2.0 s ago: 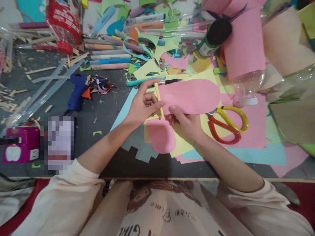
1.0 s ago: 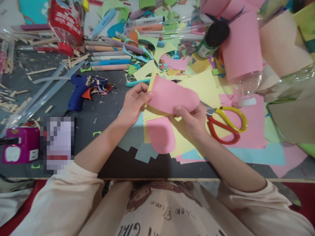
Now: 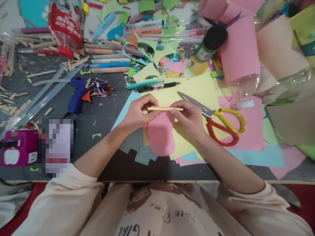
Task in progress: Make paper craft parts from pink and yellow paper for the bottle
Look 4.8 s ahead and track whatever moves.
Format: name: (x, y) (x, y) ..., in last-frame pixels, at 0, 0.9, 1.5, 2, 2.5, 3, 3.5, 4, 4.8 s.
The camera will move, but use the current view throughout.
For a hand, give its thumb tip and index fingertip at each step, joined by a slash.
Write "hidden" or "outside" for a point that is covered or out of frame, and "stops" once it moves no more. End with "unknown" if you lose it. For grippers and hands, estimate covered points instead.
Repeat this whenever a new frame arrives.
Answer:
left hand: (167, 111)/(156, 111) (166, 112)/(161, 112) (161, 109)/(161, 108) (164, 108)/(158, 109) (161, 108)/(151, 105) (163, 112)/(162, 111) (164, 113)/(158, 113) (164, 111)/(163, 112) (164, 111)/(162, 111)

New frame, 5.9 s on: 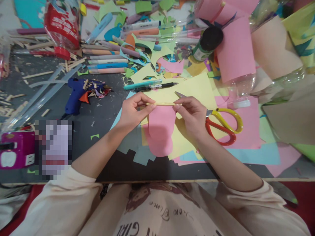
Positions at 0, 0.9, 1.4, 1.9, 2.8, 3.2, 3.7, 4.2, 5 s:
pink rounded paper piece with yellow roll: (161, 120) (156, 111) (129, 93) (130, 105) (133, 121) (129, 111) (117, 107) (112, 113) (105, 121)
pink rounded paper piece with yellow roll: (160, 144) (160, 144) (160, 144) (159, 140) (152, 134) (144, 129) (136, 119) (126, 113) (118, 110)
teal pen: (143, 85) (143, 85) (143, 85) (143, 85) (143, 85) (143, 85) (143, 85) (142, 85) (131, 115)
left hand: (157, 106)/(152, 106) (144, 91)/(137, 95) (118, 83)/(112, 85) unknown
right hand: (174, 104)/(176, 105) (182, 97)/(182, 102) (189, 95)/(184, 113) (161, 119)/(156, 121) (161, 118)/(156, 120) (158, 120)/(148, 119) (169, 90)/(160, 88) (161, 84)/(152, 84) (138, 114)/(140, 115)

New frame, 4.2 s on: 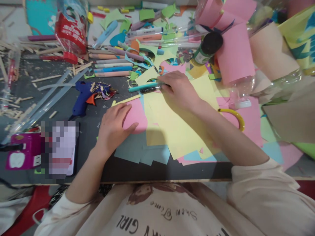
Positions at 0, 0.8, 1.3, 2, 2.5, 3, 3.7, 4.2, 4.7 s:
pink rounded paper piece with yellow roll: (117, 114) (110, 122) (102, 119) stops
pink rounded paper piece with yellow roll: (132, 114) (124, 111) stops
teal pen: (146, 87) (136, 115) (113, 130) (130, 126) (124, 115) stops
rectangular yellow paper sheet: (176, 120) (176, 120) (176, 120) (176, 120) (176, 120) (174, 115) (176, 117) (179, 122) (182, 128)
yellow paper sheet with cut edges: hidden hidden hidden (202, 84) (202, 84) (202, 84) (202, 84) (208, 154) (189, 174)
scissors with red and yellow handles: (223, 114) (223, 114) (223, 114) (223, 114) (223, 114) (224, 113) (230, 113) (241, 115) (236, 110)
left hand: (135, 121)/(132, 107) (107, 116)/(116, 105) (144, 129)/(151, 125) (132, 126)/(131, 127) (159, 137)/(162, 132) (169, 147)/(176, 133) (169, 147)/(175, 134) (165, 151)/(172, 136) (162, 154)/(170, 140)
right hand: (164, 86)/(155, 85) (143, 115)/(144, 116) (155, 124)/(146, 119) (161, 123)/(154, 115) (162, 123)/(152, 114) (175, 107)/(174, 91) (184, 100)/(183, 86) (194, 98)/(191, 95) (215, 141)/(221, 126)

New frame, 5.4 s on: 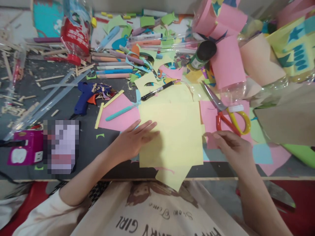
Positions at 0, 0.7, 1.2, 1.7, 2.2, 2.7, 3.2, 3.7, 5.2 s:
pink rounded paper piece with yellow roll: (102, 118) (102, 118) (95, 129) stops
pink rounded paper piece with yellow roll: (121, 110) (120, 110) (111, 118) stops
teal pen: (123, 111) (123, 111) (114, 119) stops
rectangular yellow paper sheet: (171, 134) (168, 135) (170, 135) (173, 135) (170, 132) (166, 130) (164, 135) stops
left hand: (143, 139)/(159, 133) (138, 137)/(140, 121) (132, 141)/(139, 125) (123, 127)/(131, 120) (127, 127)/(134, 117) (155, 157)/(164, 146) (159, 140)/(163, 127) (161, 132)/(160, 114) (159, 130)/(160, 113)
right hand: (213, 135)/(211, 138) (172, 120)/(167, 111) (171, 119)/(167, 107) (193, 100)/(187, 100) (176, 105)/(171, 103) (173, 105)/(163, 104) (163, 129)/(161, 112) (164, 128)/(161, 112) (165, 126)/(160, 115)

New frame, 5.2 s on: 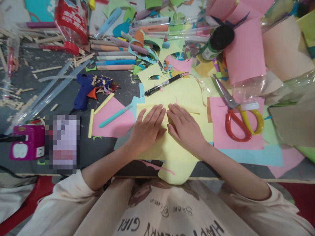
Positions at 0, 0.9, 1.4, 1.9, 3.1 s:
left hand: (163, 127)/(164, 110) (163, 124)/(164, 109) (162, 124)/(164, 109) (157, 122)/(158, 109) (154, 123)/(151, 107)
right hand: (169, 124)/(164, 111) (171, 124)/(164, 112) (174, 119)/(165, 111) (193, 120)/(191, 107) (201, 111)/(196, 102)

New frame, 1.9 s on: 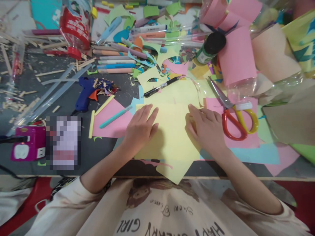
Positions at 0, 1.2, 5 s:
rectangular yellow paper sheet: (169, 132) (169, 131) (144, 72)
scissors with red and yellow handles: (230, 109) (230, 109) (191, 140)
left hand: (155, 123)/(157, 110) (153, 124)/(150, 108) (149, 104)/(146, 87)
right hand: (191, 120)/(188, 107) (198, 111)/(193, 103) (194, 150)/(184, 156)

